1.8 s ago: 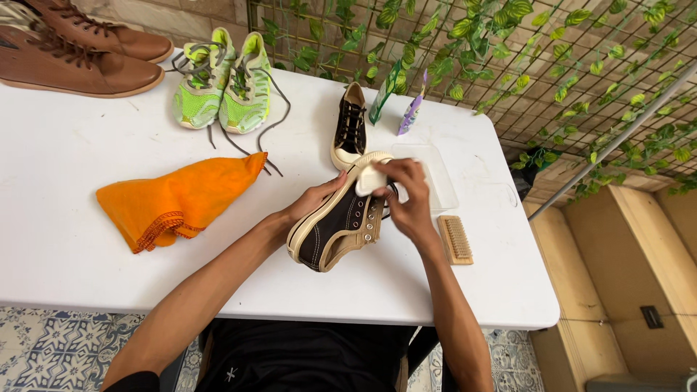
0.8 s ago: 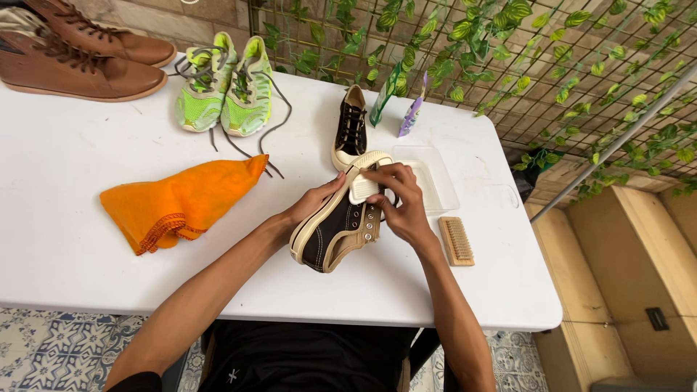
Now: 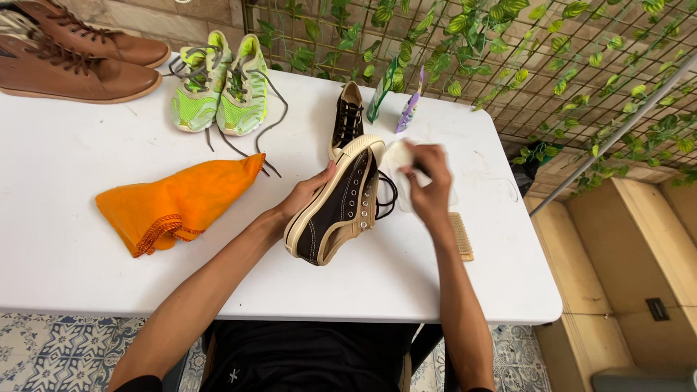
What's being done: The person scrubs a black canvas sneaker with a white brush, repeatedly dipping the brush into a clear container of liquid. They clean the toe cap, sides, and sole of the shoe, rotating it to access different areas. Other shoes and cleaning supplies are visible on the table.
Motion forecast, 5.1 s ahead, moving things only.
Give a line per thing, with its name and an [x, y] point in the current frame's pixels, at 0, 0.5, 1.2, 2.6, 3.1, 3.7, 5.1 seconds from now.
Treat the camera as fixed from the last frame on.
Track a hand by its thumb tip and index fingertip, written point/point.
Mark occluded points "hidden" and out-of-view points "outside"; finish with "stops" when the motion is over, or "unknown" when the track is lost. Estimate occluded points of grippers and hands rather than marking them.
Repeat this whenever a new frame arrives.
black canvas sneaker without laces: [337, 203] [339, 204] [340, 206] [336, 198] [337, 204] [337, 209] [330, 216]
white brush with dark handle: [399, 159] [414, 162] [407, 165] [431, 153] [384, 165] [359, 192] [367, 180]
left hand: [336, 167]/[363, 171] [337, 166]/[349, 162] [336, 174]/[352, 161] [331, 164]/[348, 157] [336, 166]/[362, 169] [338, 173]/[357, 171] [341, 180]/[358, 177]
right hand: [400, 164]/[405, 149] [409, 166]/[422, 159] [403, 172]/[415, 163] [425, 157]/[438, 152] [385, 172]/[392, 151] [353, 202]/[360, 174] [370, 187]/[367, 165]

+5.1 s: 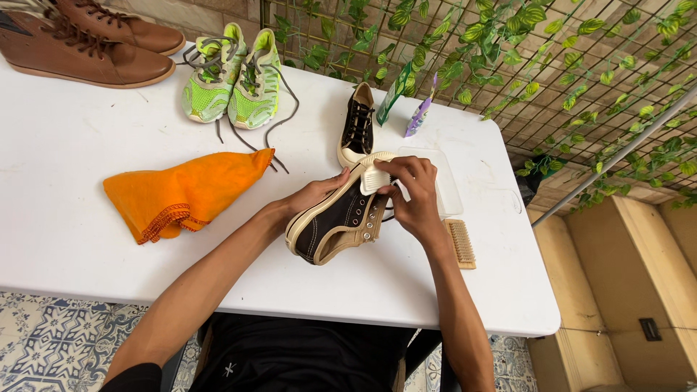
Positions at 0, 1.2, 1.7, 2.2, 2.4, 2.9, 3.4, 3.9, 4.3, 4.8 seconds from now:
black canvas sneaker without laces: [335, 213] [341, 195] [345, 185] [348, 177] [348, 182] [340, 181] [337, 194] [327, 195] stops
white brush with dark handle: [376, 180] [354, 199] [388, 167] [404, 171] [411, 177] [408, 177] [381, 176] [359, 208] [365, 193] [370, 185]
left hand: [349, 178]/[366, 176] [357, 149]/[358, 150] [350, 157]/[350, 130] [350, 157]/[339, 138] [347, 154]/[352, 154] [336, 152]/[347, 145] [339, 156]/[355, 157] [331, 152]/[350, 156] [333, 152]/[357, 162] [328, 149]/[352, 157]
right hand: [378, 187]/[377, 165] [357, 207]/[355, 186] [388, 174]/[393, 159] [368, 183]/[392, 161] [375, 185]/[395, 164] [375, 185]/[394, 165] [374, 185]/[381, 158] [351, 222]/[353, 195] [361, 205]/[367, 181] [366, 197]/[376, 171]

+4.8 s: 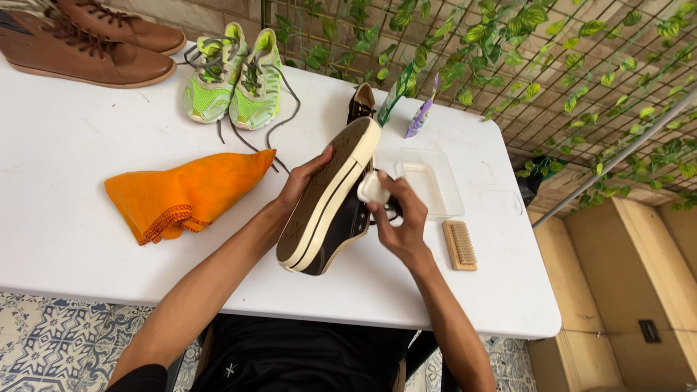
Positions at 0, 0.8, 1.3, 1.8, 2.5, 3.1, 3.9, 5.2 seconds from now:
black canvas sneaker without laces: [330, 200] [324, 177] [352, 112] [350, 159] [344, 192] stops
white brush with dark handle: [375, 189] [420, 169] [408, 190] [409, 159] [392, 154] [359, 180] [362, 182] [369, 172]
left hand: [333, 153]/[356, 161] [318, 130]/[355, 163] [352, 121]/[338, 83] [363, 148]/[367, 150] [355, 175]/[356, 179] [350, 185]/[350, 186] [349, 183]/[351, 176] [356, 182]/[356, 172]
right hand: [370, 201]/[380, 175] [386, 171]/[394, 152] [379, 174]/[380, 176] [424, 167]/[408, 148] [410, 136]/[406, 149] [371, 164]/[374, 167] [373, 167]/[375, 170] [386, 158]/[385, 164]

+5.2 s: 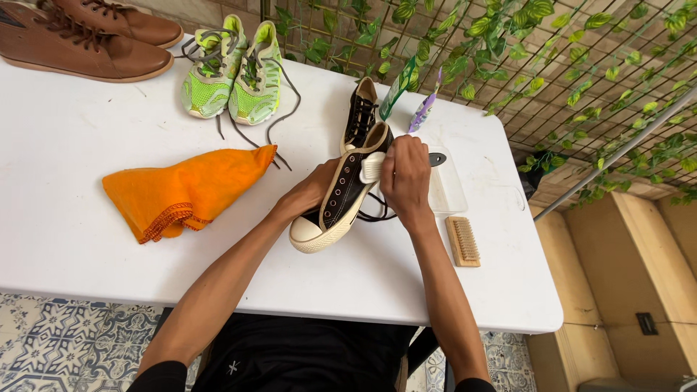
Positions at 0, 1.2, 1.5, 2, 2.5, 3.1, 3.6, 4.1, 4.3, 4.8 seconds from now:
black canvas sneaker without laces: [343, 189] [339, 188] [342, 179] [342, 168] [344, 167] [342, 173] [346, 174] stops
white brush with dark handle: [375, 167] [357, 182] [372, 162] [359, 165] [376, 150] [347, 180] [378, 147] [440, 149] [429, 160] [423, 163]
left hand: [360, 177]/[360, 167] [351, 181]/[356, 165] [359, 172]/[361, 154] [366, 154]/[368, 139] [361, 157]/[364, 142] [362, 164]/[364, 149] stops
right hand: [392, 152]/[391, 158] [372, 166]/[371, 170] [387, 147]/[385, 149] [371, 149]/[375, 151] [395, 138]/[393, 144] [359, 164]/[361, 168] [398, 135]/[394, 142] [438, 159]/[448, 149] [436, 174]/[440, 159] [430, 173]/[436, 171]

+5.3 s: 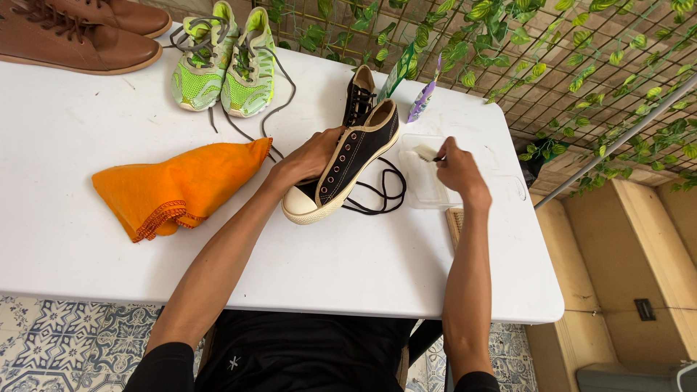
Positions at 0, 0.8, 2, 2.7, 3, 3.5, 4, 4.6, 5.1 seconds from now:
white brush with dark handle: [428, 154] [443, 140] [407, 129] [384, 148] [382, 145] [358, 158] [378, 134] [354, 145] [340, 167]
left hand: [355, 154]/[359, 144] [353, 151]/[357, 147] [353, 140]/[361, 149] [355, 146]/[359, 150] [366, 155]/[370, 141] [362, 150]/[361, 138] [357, 159]/[354, 148] [361, 164]/[356, 150] [343, 170]/[351, 144]
right hand: [441, 164]/[442, 157] [452, 132]/[464, 154] [420, 119]/[420, 137] [388, 139]/[400, 151] [390, 137]/[402, 149] [363, 153]/[379, 159] [392, 127]/[400, 144] [364, 140]/[379, 154] [348, 161]/[366, 173]

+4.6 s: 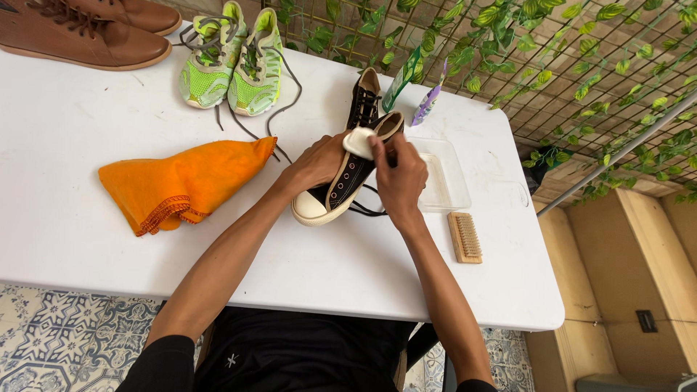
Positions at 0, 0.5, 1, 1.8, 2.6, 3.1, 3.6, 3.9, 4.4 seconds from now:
white brush with dark handle: [362, 144] [347, 165] [362, 141] [390, 135] [365, 151] [396, 135] [372, 148] [365, 152] [390, 138]
left hand: [368, 163]/[363, 149] [350, 169]/[358, 143] [363, 162]/[361, 147] [361, 163]/[361, 147] [371, 160]/[375, 141] [371, 155]/[376, 129] [366, 157]/[371, 137] stops
right hand: [372, 139]/[386, 153] [355, 160]/[373, 171] [373, 138]/[388, 150] [405, 127]/[417, 143] [377, 145]/[389, 157] [414, 128]/[416, 148] [387, 139]/[396, 157] [378, 144]/[388, 160] [411, 127]/[415, 148]

